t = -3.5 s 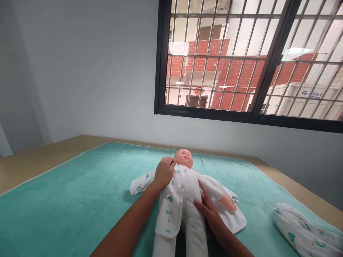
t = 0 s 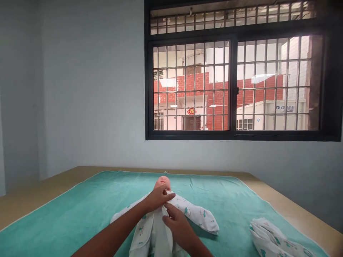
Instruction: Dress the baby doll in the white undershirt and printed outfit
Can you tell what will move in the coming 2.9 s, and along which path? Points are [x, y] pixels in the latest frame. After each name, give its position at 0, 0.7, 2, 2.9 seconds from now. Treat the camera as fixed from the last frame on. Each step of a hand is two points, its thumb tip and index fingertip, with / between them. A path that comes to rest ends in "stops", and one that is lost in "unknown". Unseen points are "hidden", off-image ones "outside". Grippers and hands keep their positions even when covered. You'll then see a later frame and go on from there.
white printed baby shirt: [158, 218] hidden [138, 209] [138, 209]
white printed baby pants: [274, 241] [274, 241] outside outside
right hand: [164, 218]/[161, 216] outside outside [125, 225]/[128, 225]

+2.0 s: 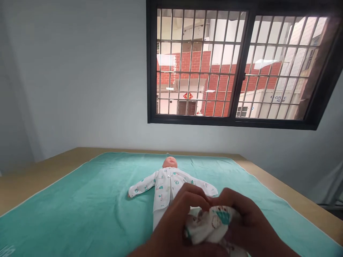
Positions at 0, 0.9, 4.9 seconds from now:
white printed baby pants: [212, 227] [181, 233] hidden
left hand: [223, 249]/[212, 218] [173, 204]/[173, 195] unknown
right hand: [216, 225]/[223, 218] [188, 192]/[182, 193] unknown

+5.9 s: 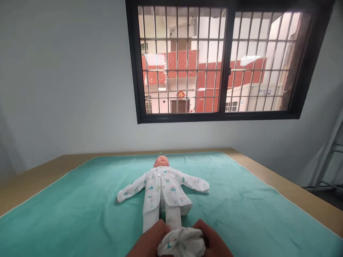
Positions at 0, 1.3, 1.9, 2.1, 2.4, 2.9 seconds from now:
white printed baby pants: [181, 243] [161, 249] [162, 223] [159, 220] [151, 217] [151, 220]
left hand: [173, 256]/[171, 244] [141, 230]/[139, 240] [155, 223]/[160, 213] [156, 230]/[160, 214] [149, 210]/[149, 213] [148, 207]/[156, 216]

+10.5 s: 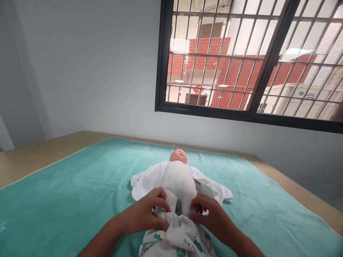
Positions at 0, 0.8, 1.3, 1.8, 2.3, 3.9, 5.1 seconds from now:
white printed baby pants: [176, 238] [172, 234] [176, 222] [176, 202] [178, 199] [188, 201] [179, 204]
left hand: [165, 225]/[168, 216] [167, 203]/[171, 202] [166, 200]/[170, 195] [167, 174]/[168, 175] [166, 182]/[168, 181] [184, 182]/[183, 188] [166, 183]/[166, 182]
right hand: [191, 212]/[193, 213] [188, 238]/[192, 235] [196, 204]/[191, 200] [189, 176]/[192, 179] [194, 181]/[195, 186] [184, 184]/[189, 185] [196, 186]/[199, 186]

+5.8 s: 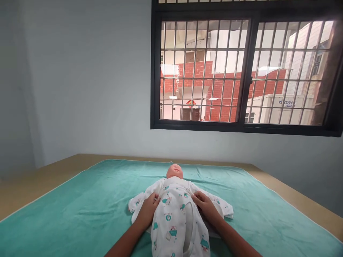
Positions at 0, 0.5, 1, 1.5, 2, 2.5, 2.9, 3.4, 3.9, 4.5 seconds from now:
white printed baby pants: [177, 223] [177, 226] [179, 224] [179, 232] [178, 238] [178, 234] [181, 226] [176, 221] [176, 224] [175, 226]
left hand: [161, 196]/[161, 200] [160, 206]/[159, 202] [164, 203]/[158, 202] [164, 204]/[161, 200] [173, 203]/[171, 196] [181, 207]/[183, 197] [182, 191]/[180, 193] [168, 185]/[164, 188] [167, 189]/[164, 192] [162, 194]/[163, 197]
right hand: [191, 195]/[195, 201] [194, 214]/[194, 209] [193, 207]/[197, 204] [196, 208]/[196, 203] [191, 201]/[192, 199] [191, 203]/[190, 202] [191, 183]/[191, 190] [176, 181]/[178, 186] [191, 192]/[194, 200] [194, 206]/[197, 208]

